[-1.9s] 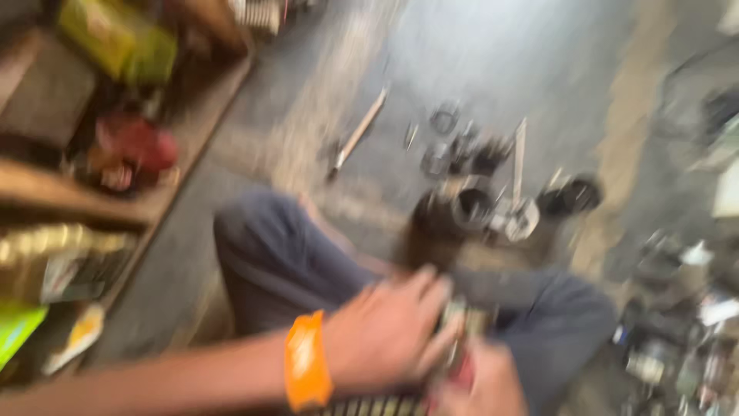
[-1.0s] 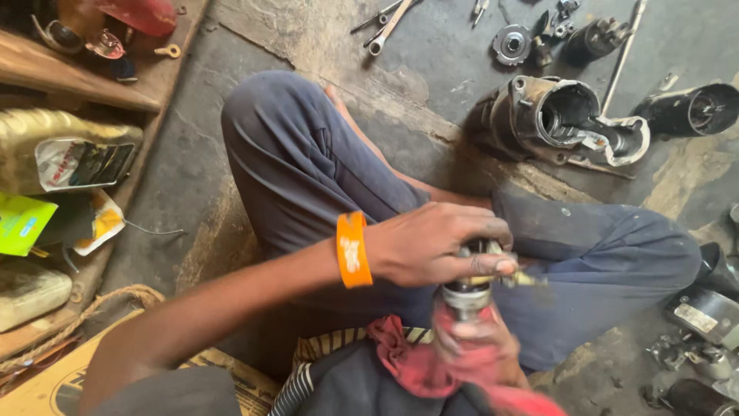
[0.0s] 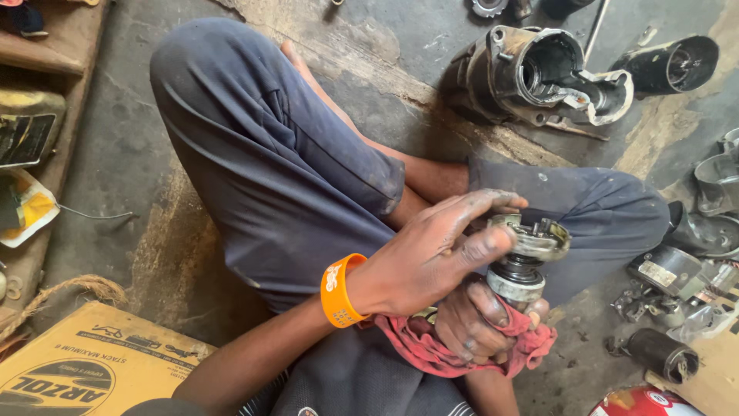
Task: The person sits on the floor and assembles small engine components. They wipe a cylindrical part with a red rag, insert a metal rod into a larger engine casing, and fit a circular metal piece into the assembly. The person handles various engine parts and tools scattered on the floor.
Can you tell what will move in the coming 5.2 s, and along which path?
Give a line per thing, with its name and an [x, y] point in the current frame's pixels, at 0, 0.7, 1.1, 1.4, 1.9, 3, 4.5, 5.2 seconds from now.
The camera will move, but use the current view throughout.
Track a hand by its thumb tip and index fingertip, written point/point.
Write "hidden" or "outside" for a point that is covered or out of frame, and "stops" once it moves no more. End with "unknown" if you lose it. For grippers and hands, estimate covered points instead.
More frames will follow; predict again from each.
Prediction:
metal pinion gear drive assembly: [520, 261] [496, 273] [470, 259] [472, 269] [467, 270] [462, 231] [474, 205] [472, 188]
red rag: [468, 347] [443, 323] [423, 311] [443, 331] [459, 354] [502, 318] [647, 279] [500, 49]
left hand: [509, 244]/[520, 206] [533, 262]/[540, 239] [500, 247]/[507, 227] [495, 254]/[503, 234] [494, 236]/[496, 227] [489, 218]/[495, 187] [483, 156]/[485, 147] [506, 149]/[506, 121]
right hand: [549, 326]/[512, 325] [484, 337]/[462, 294] [443, 314]/[444, 297] [458, 326]/[440, 308] [469, 309]/[449, 301] [509, 248]/[473, 232] [540, 309]/[562, 300] [505, 180]/[459, 171]

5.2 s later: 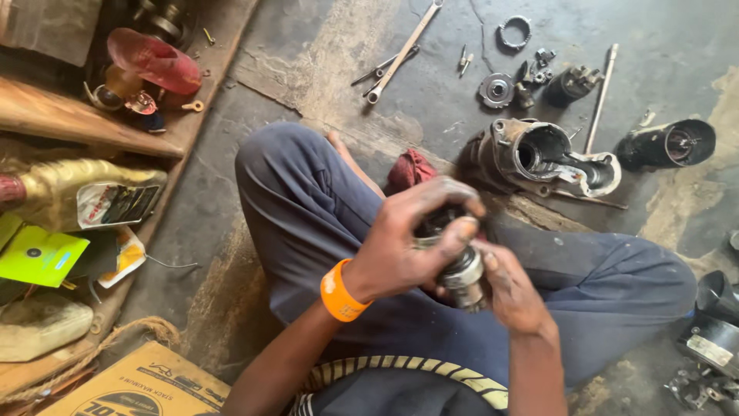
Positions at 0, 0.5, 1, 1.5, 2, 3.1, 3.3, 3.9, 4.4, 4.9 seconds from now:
metal pinion gear drive assembly: [455, 257] [461, 248] [483, 252] [496, 270] [519, 335] [466, 377] [469, 399] outside [461, 377] [441, 127]
left hand: [468, 227]/[467, 208] [481, 214]/[480, 203] [441, 206]/[424, 169] [455, 213]/[518, 217] [503, 360]/[544, 269] [470, 399]/[474, 330] outside/[471, 356] outside/[467, 387] [470, 388]/[466, 332] [451, 143]/[446, 84]
right hand: [488, 251]/[453, 242] [454, 284]/[456, 271] [476, 277]/[466, 287] [467, 299]/[470, 292] [470, 310]/[485, 287] [463, 407]/[459, 358] outside/[452, 379] outside/[465, 410] [461, 407]/[464, 358] [468, 262]/[472, 241]

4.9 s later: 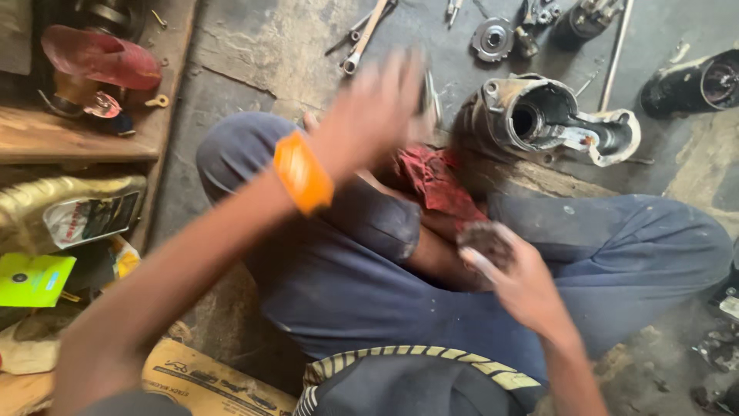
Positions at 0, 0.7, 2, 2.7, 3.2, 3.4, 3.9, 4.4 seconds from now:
metal pinion gear drive assembly: [423, 102] [421, 33] [411, 22] stops
red rag: [434, 180] [402, 167] hidden [430, 163] [421, 153] [418, 138] [405, 146] [411, 151]
left hand: [432, 123]/[418, 52] outside [446, 170]/[434, 140] [425, 192]/[420, 141] [404, 131]/[424, 117] [400, 116]/[408, 100] [389, 112]/[380, 92] [414, 138]/[416, 117]
right hand: [464, 254]/[469, 228] [432, 168]/[420, 163] [451, 169]/[429, 162] [454, 149]/[435, 141] [438, 148]/[426, 141] [428, 151]/[423, 143] [417, 176]/[417, 176] [424, 171]/[422, 155]

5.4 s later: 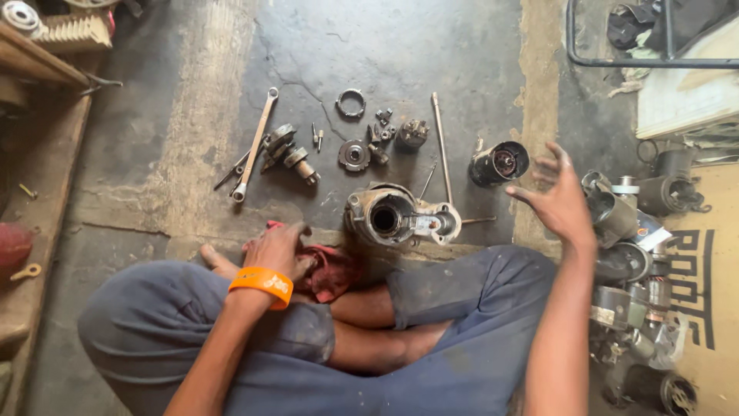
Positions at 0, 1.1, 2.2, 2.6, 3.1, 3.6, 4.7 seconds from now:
red rag: [319, 266] [295, 253] stops
black cylindrical motor housing: [499, 164] [512, 159] [511, 176] [524, 180] [538, 319] [355, 350] [289, 263]
long metal T-handle socket wrench: [443, 155] [443, 155] [443, 155] [443, 155] [443, 155] [443, 155] [477, 135]
left hand: [311, 260]/[304, 234] [516, 317]/[507, 281] [508, 165]/[482, 160] [515, 165]/[492, 173] [477, 301]/[480, 280] [308, 317]/[341, 292] [236, 226]/[255, 225]
right hand: [505, 190]/[541, 144] [493, 179]/[506, 154] [514, 192]/[508, 174] [519, 203]/[517, 196] [494, 337]/[519, 300] [466, 293]/[468, 285] [469, 170]/[484, 158]

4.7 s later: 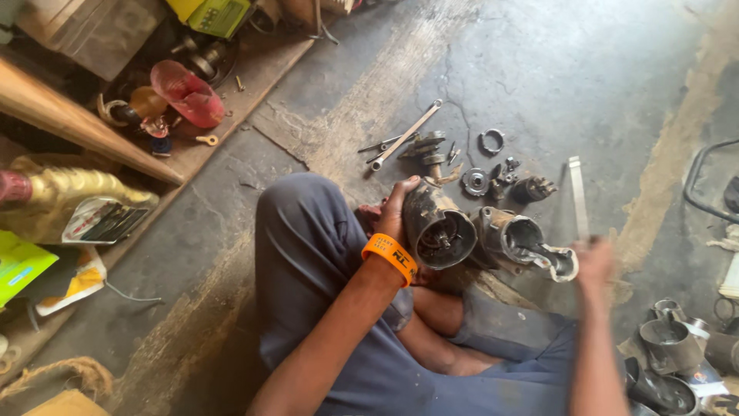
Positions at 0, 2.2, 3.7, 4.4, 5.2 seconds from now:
black cylindrical motor housing: [436, 225] [427, 237] outside outside outside
long metal T-handle socket wrench: [581, 214] hidden hidden [662, 281] [662, 281]
left hand: [412, 177]/[423, 184] [405, 188]/[420, 193] outside outside outside

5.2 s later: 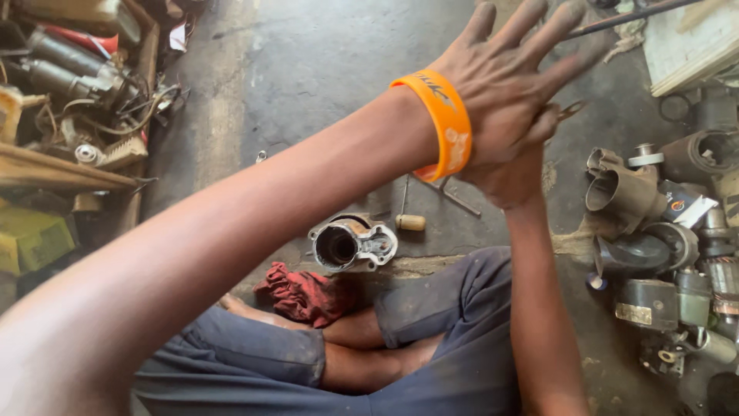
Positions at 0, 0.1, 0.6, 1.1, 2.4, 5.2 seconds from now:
red rag: [305, 294] [305, 294] [305, 294] [305, 294] [305, 294] outside
left hand: [556, 119]/[600, 42] [541, 132]/[579, 77] [563, 92]/[521, 111] [540, 110]/[519, 105] [554, 90]/[535, 80] unknown
right hand: [442, 165]/[494, 95] [440, 170]/[489, 101] [444, 162]/[489, 89] [460, 161]/[470, 115] [458, 168]/[478, 116] [738, 408]/outside

